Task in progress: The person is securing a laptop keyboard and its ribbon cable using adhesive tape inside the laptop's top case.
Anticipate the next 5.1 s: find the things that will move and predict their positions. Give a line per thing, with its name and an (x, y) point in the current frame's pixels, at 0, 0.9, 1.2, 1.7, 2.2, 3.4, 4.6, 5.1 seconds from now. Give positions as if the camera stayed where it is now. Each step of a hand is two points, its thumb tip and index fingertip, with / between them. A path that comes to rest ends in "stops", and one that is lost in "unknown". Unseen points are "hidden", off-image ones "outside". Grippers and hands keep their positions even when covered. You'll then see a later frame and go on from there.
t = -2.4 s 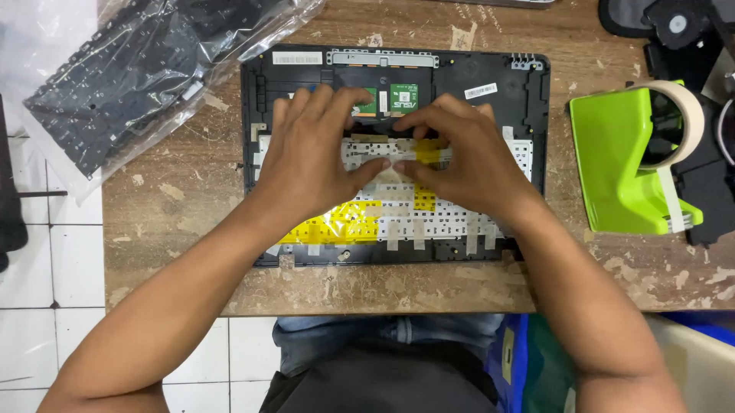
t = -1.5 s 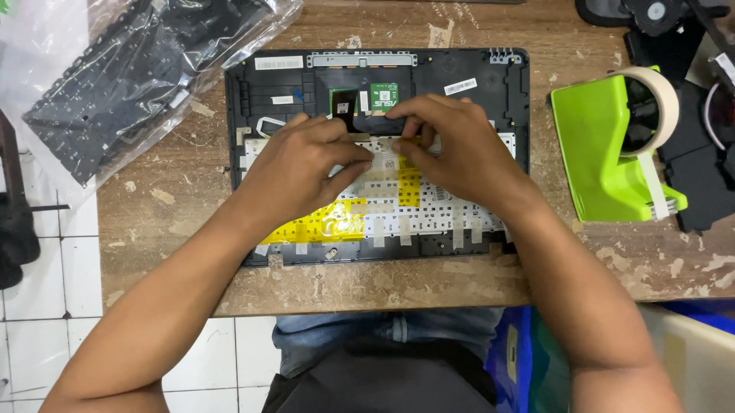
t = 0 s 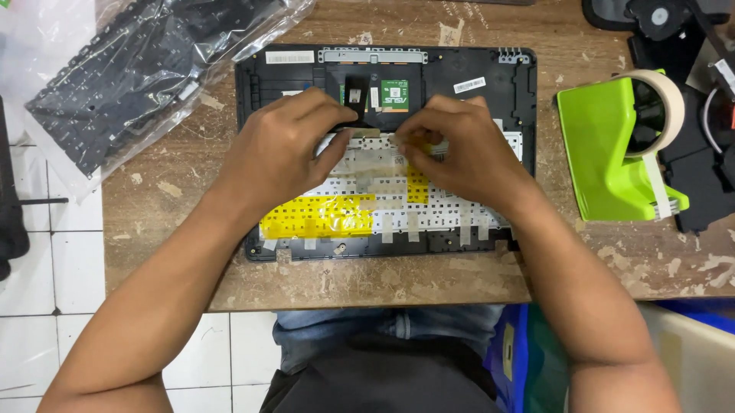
flat ribbon cable with blue tip: (356, 98) (362, 117) (359, 115) (357, 173) (358, 175) (371, 167) (371, 166) (367, 144)
left hand: (346, 133)/(353, 125) (344, 141)/(346, 136) (341, 145)/(335, 130) (331, 126)/(328, 109) (336, 155)/(349, 136) (343, 148)/(345, 146) (339, 132)/(339, 83) (334, 142)/(354, 126)
right hand: (408, 154)/(397, 140) (398, 158)/(382, 132) (390, 167)/(374, 120) (390, 168)/(370, 136) (389, 169)/(372, 141) (391, 170)/(376, 128) (379, 166)/(369, 154) (395, 151)/(376, 113)

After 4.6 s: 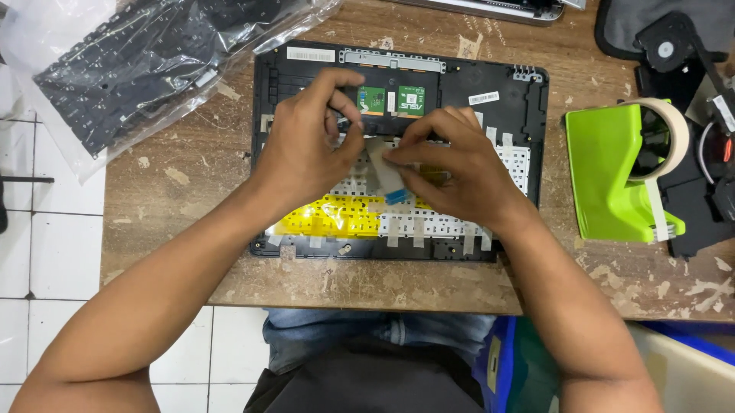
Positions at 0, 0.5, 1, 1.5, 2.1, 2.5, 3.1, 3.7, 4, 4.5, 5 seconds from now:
flat ribbon cable with blue tip: (386, 170) (383, 148) (382, 165) (375, 102) (377, 116) (386, 121) (375, 113) (386, 124) (381, 94) (382, 129) (382, 129)
clear plastic sheet with yellow tape: (359, 197) (359, 197) (359, 197) (359, 197) (359, 197) (359, 197) (359, 197) (380, 193) (379, 188) (369, 211) (364, 221)
left hand: (356, 134)/(362, 85) (351, 143)/(373, 129) (369, 156)/(382, 135) (368, 128)/(353, 96) (378, 160)/(386, 150) (380, 168)/(383, 165) (384, 156)/(385, 158) (386, 150)/(387, 153) (388, 133)/(391, 117) (362, 179)/(366, 167) (368, 193)/(373, 151)
right hand: (393, 171)/(385, 158) (410, 157)/(397, 118) (405, 160)/(394, 126) (401, 158)/(399, 132) (411, 166)/(397, 153) (415, 153)/(404, 142) (423, 154)/(410, 135) (422, 150)/(411, 136) (421, 170)/(412, 133) (425, 229)/(403, 194) (392, 167)/(389, 160)

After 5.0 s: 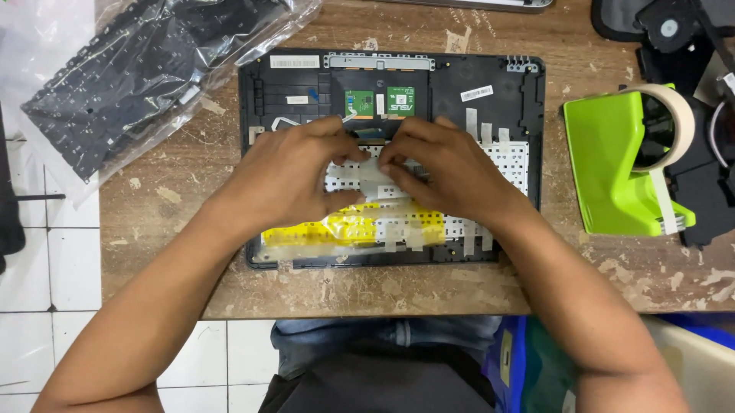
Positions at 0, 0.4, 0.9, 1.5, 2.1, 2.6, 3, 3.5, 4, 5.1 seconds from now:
flat ribbon cable with blue tip: (370, 135) (369, 134) (371, 142) (368, 139) (371, 150) (371, 150) (372, 152) (374, 147) (373, 136) (373, 136)
clear plastic sheet with yellow tape: (358, 229) (357, 232) (358, 232) (358, 225) (358, 223) (359, 223) (359, 223) (360, 223) (359, 204) (368, 200)
left hand: (361, 201)/(363, 158) (358, 202)/(355, 162) (360, 200)/(354, 160) (347, 171)/(353, 163) (347, 170)/(355, 167) (345, 168)/(355, 166) (344, 169)/(354, 166) (346, 169)/(356, 166) (347, 151)/(354, 154) (376, 176)/(391, 164)
right hand: (384, 173)/(380, 166) (389, 163)/(387, 162) (387, 158)/(391, 157) (391, 169)/(389, 162) (401, 180)/(396, 176) (396, 166)/(396, 160) (400, 171)/(404, 164) (398, 175)/(402, 164) (422, 154)/(412, 139) (395, 158)/(397, 149)

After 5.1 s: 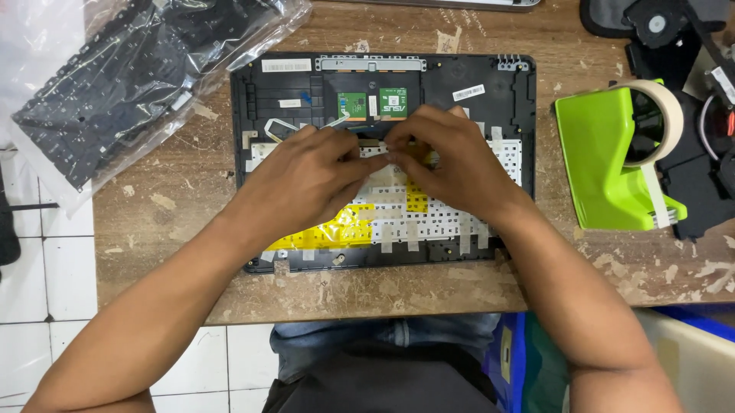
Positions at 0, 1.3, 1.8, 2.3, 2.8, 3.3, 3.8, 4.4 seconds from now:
clear plastic sheet with yellow tape: (362, 201) (364, 201) (359, 200) (354, 247) (369, 246) (367, 206) stops
strip of masking tape: hidden hidden hidden hidden hidden hidden (656, 175) (658, 227)
left hand: (369, 176)/(384, 164) (360, 185)/(378, 174) (307, 134)/(334, 140) (376, 219)/(374, 204) (373, 234)/(383, 217) (543, 283)/(542, 258) (634, 231)/(652, 207) (628, 228)/(643, 207)
right hand: (388, 158)/(389, 149) (384, 160)/(389, 141) (401, 211)/(401, 183) (418, 256)/(400, 245) (406, 208)/(401, 197) (589, 234)/(602, 244) (670, 185)/(657, 193) (674, 247)/(647, 261)

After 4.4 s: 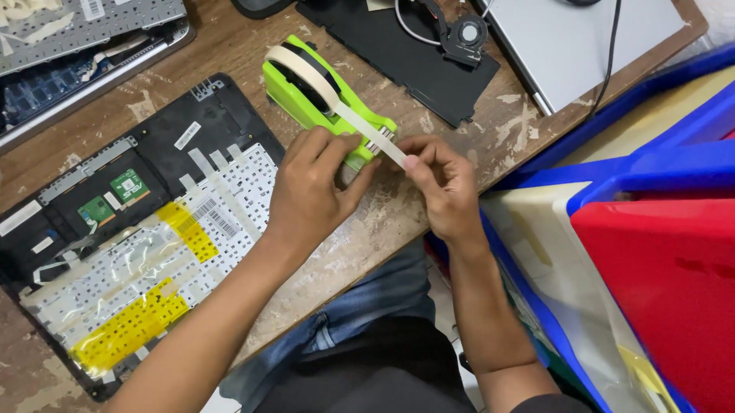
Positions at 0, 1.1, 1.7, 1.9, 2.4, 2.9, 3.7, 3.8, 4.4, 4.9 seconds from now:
clear plastic sheet with yellow tape: (126, 287) (126, 287) (126, 287) (126, 287) (138, 285) (133, 318) (149, 318) (151, 317) (138, 305) (155, 312)
strip of masking tape: (388, 148) (402, 145) (321, 250) (197, 271) (110, 189) (131, 234) (125, 278) (128, 277) (118, 266) (135, 263)
left hand: (371, 163)/(359, 142) (374, 166)/(358, 141) (172, 237)/(152, 251) (94, 267)/(61, 293) (113, 277)/(78, 247) (72, 341)/(111, 297) (108, 296)/(116, 303) (105, 293)/(115, 302) (90, 299)/(103, 303) (112, 297)/(119, 303)
right hand: (406, 158)/(408, 178) (400, 149)/(416, 181) (319, 250)/(343, 257) (191, 272)/(218, 268) (143, 222)/(119, 199) (185, 286)/(133, 241) (149, 272)/(156, 276) (149, 267)/(148, 270) (149, 243)/(118, 227) (174, 236)/(155, 219)

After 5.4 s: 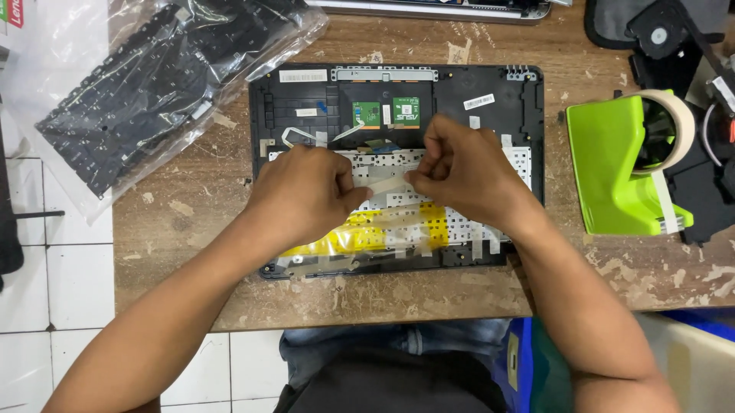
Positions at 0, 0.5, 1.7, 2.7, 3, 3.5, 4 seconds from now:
clear plastic sheet with yellow tape: (367, 235) (366, 233) (366, 215) (371, 227) (377, 202) stops
strip of masking tape: (388, 185) (388, 184) (384, 185) (390, 183) (405, 182) hidden hidden
left hand: (355, 194)/(344, 205) (358, 193)/(341, 205) (331, 197)/(316, 186) (359, 195)/(358, 177) (370, 193)/(362, 180) (581, 252)/(586, 226) (627, 238)/(645, 212)
right hand: (423, 186)/(427, 168) (425, 184)/(432, 169) (417, 183)/(437, 172) (413, 172)/(429, 164) (448, 167)/(465, 168) (686, 241)/(705, 264) (668, 208)/(664, 195)

